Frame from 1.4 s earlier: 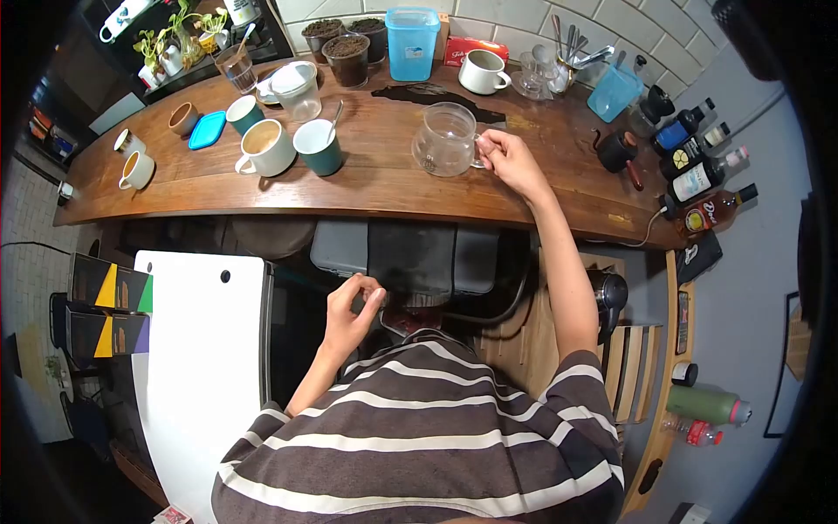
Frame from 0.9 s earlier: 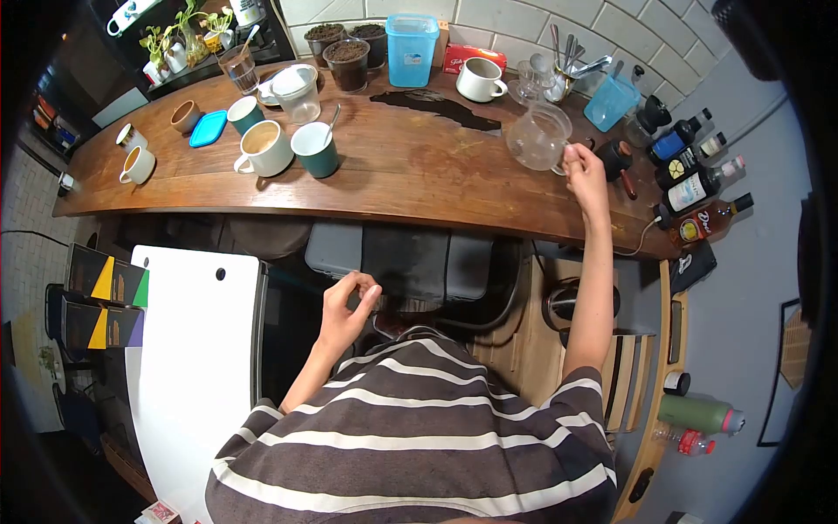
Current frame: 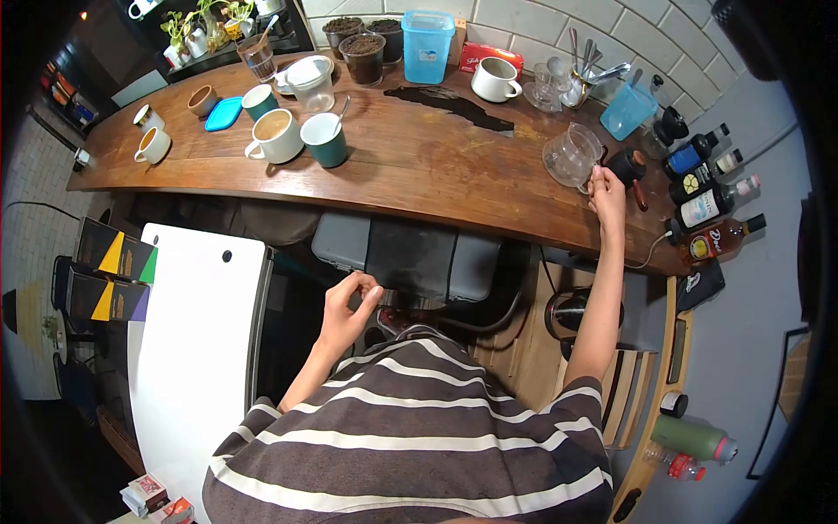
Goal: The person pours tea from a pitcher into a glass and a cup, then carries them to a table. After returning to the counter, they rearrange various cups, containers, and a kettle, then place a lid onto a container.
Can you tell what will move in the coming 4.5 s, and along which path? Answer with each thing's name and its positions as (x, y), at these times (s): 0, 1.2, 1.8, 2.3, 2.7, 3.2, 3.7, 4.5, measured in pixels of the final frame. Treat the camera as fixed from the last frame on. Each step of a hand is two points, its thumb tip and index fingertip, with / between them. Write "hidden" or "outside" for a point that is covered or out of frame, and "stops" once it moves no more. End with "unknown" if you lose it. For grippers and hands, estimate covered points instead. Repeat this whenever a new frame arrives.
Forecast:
teal cup with white interior: (323, 139) (323, 139) (323, 139) (322, 136) (330, 139) (340, 142) stops
metal spoon: (342, 114) (342, 114) (342, 114) (329, 125) (374, 91) (498, 82) (572, 77) (557, 85)
right hand: (595, 162)/(587, 177) (554, 181)/(549, 196) (375, 142)/(377, 129) (335, 103)/(336, 106) (408, 70)/(403, 73) (524, 98)/(519, 95) (596, 83)/(594, 79) (575, 88)/(573, 88)

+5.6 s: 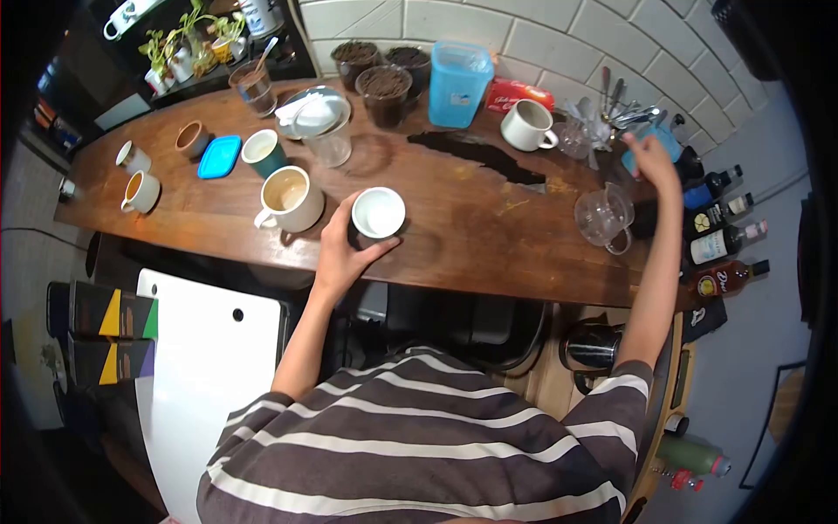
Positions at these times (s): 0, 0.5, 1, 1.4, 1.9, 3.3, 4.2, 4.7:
clear glass pitcher: (604, 216) (604, 216) (604, 216) (604, 216) (604, 216) (606, 215) (649, 210) (646, 206)
teal cup with white interior: (377, 217) (424, 208) (561, 254) (545, 290) (541, 309) (553, 256) (625, 200) (616, 196)
black gooseneck kettle: (646, 216) (646, 216) (646, 216) (648, 217) (667, 200) stops
left hand: (395, 237)/(367, 190) (435, 238)/(413, 175) (571, 263)/(554, 232) (552, 298)/(537, 265) (549, 318)/(530, 286) (564, 263)/(546, 238) (629, 211)/(638, 177) (622, 205)/(627, 172)
right hand: (623, 128)/(636, 147) (583, 293)/(588, 290) (680, 256)/(689, 251) (654, 224)/(651, 238) (671, 203)/(667, 216) (631, 231)/(623, 243) (666, 221)/(661, 234) (664, 218)/(659, 231)

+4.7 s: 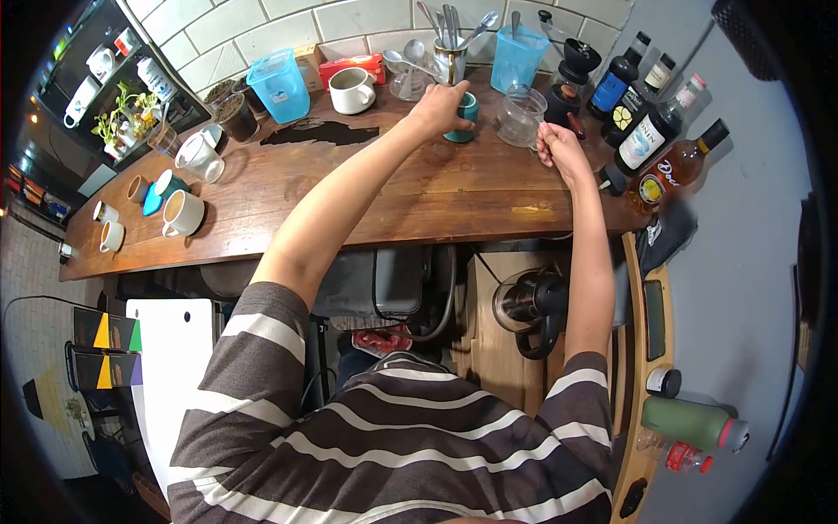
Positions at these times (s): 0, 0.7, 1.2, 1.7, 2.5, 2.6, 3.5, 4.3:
large white mug with navy base: (183, 214) (183, 214) (183, 214) (183, 214) (179, 220) (189, 221) (429, 114) (421, 125)
left hand: (470, 122)/(463, 87) (481, 121)/(475, 83) (351, 164)/(349, 154) (157, 244)/(138, 238) (182, 236)/(155, 211) (186, 239)/(157, 208) (249, 221)/(231, 193) (208, 225)/(197, 207)
right hand: (540, 118)/(539, 136) (532, 116)/(536, 136) (492, 156)/(500, 166) (211, 214)/(217, 199) (183, 220)/(188, 194) (185, 198)/(197, 189) (408, 124)/(424, 79) (398, 133)/(426, 95)

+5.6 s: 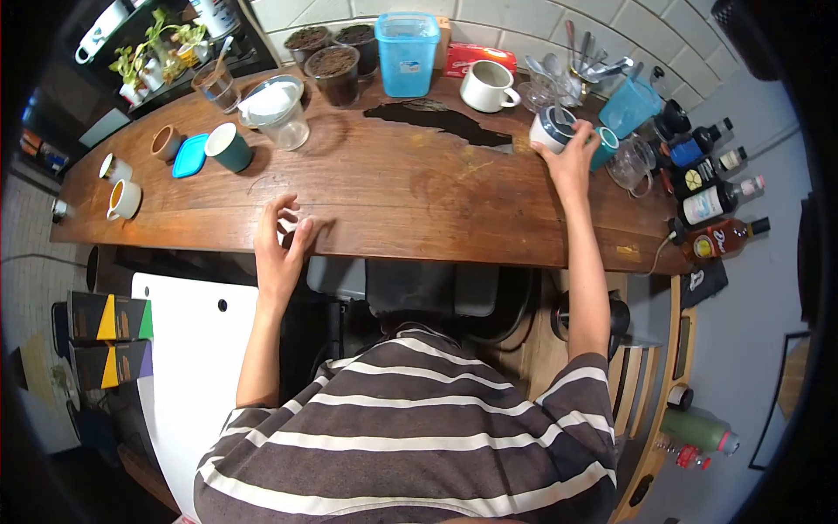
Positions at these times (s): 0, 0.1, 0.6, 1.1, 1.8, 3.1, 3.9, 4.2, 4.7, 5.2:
teal cup with white interior: (228, 148) (228, 148) (227, 148) (225, 164) (581, 219) (605, 109) (597, 117) stops
left hand: (310, 217)/(294, 194) (290, 202)/(270, 182) (245, 154)/(204, 147) (241, 172)/(213, 148) (435, 265)/(428, 200) (420, 235)/(410, 205) (415, 233)/(410, 205) (413, 234)/(403, 204) (215, 191)/(188, 182) (178, 130)/(146, 146)
right hand: (534, 141)/(576, 120) (537, 143)/(579, 121) (438, 185)/(457, 159) (298, 212)/(303, 200) (611, 208)/(603, 192) (595, 106)/(610, 87) (585, 116)/(602, 97) (584, 117)/(600, 95) (636, 156)/(648, 143) (426, 210)/(427, 192)

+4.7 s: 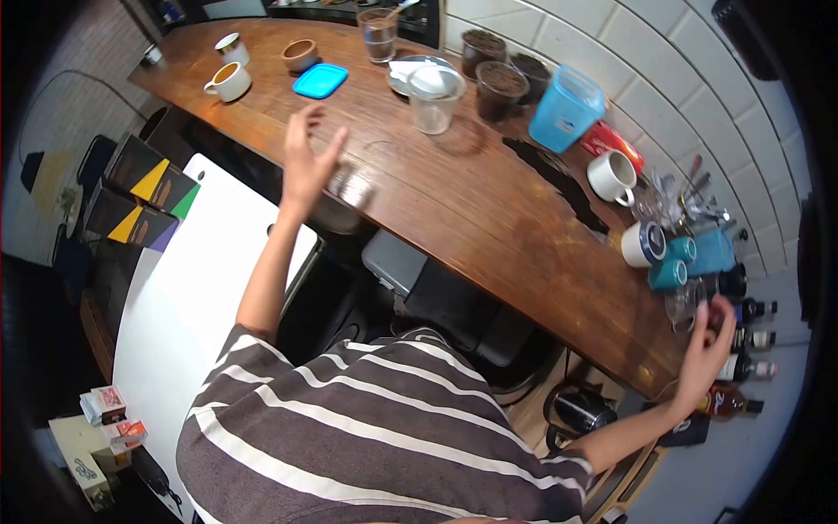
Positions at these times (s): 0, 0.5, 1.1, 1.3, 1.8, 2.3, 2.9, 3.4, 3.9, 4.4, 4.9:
brown ceramic mug: (300, 55) (299, 51) (277, 52) (302, 88) (540, 321) (665, 329) (651, 301) stops
left hand: (347, 129)/(324, 105) (321, 50)/(280, 46) (301, 57)/(262, 35) (334, 107)/(288, 56) (539, 359)/(556, 281) (533, 317)/(541, 256) (462, 242)/(447, 190) (432, 215)/(410, 169) (307, 153)/(278, 127) (233, 84)/(195, 86) (242, 83)/(219, 70)
right hand: (702, 304)/(714, 298) (542, 264)/(550, 249) (541, 273)/(545, 264) (502, 265)/(501, 246) (572, 334)/(536, 304) (663, 329)/(689, 325) (644, 302)/(670, 290) (645, 296)/(670, 287) (653, 307)/(682, 306) (413, 217)/(419, 196) (402, 205)/(406, 188)

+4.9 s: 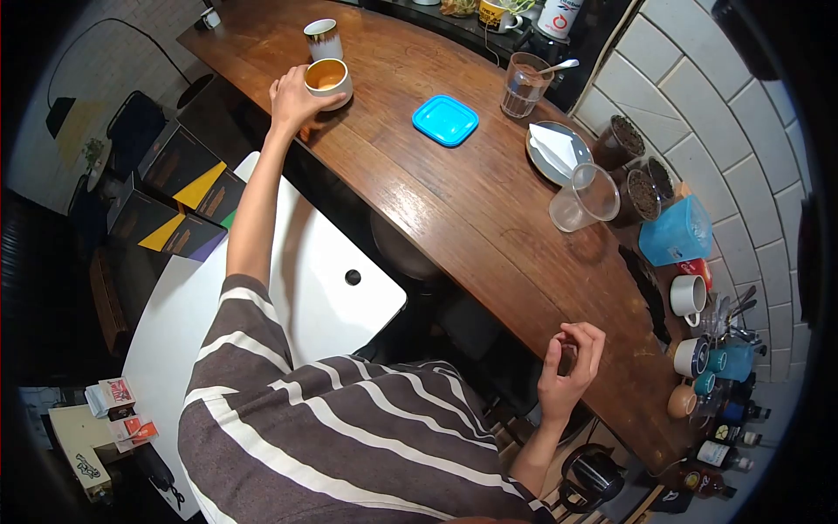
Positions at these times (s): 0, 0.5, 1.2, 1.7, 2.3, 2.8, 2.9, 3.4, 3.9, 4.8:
white mug with yellow interior and base: (327, 83) (489, 270) (679, 454) (693, 443) (687, 440) (688, 436) (689, 435) (694, 429) (697, 429) (691, 416)
left hand: (343, 92)/(311, 65) (483, 300)/(488, 228) (611, 459)/(652, 412) (611, 439)/(630, 397) (610, 442)/(620, 399) (613, 443)/(620, 397) (614, 443)/(620, 397) (608, 445)/(619, 405) (599, 445)/(610, 405) (344, 97)/(304, 87)
right hand: (555, 337)/(565, 323) (546, 359)/(533, 311) (685, 469)/(690, 450) (686, 442)/(704, 436) (678, 438)/(697, 430) (678, 434)/(698, 426) (679, 433)/(698, 425) (682, 427)/(703, 419) (686, 426)/(710, 420) (552, 369)/(560, 357)

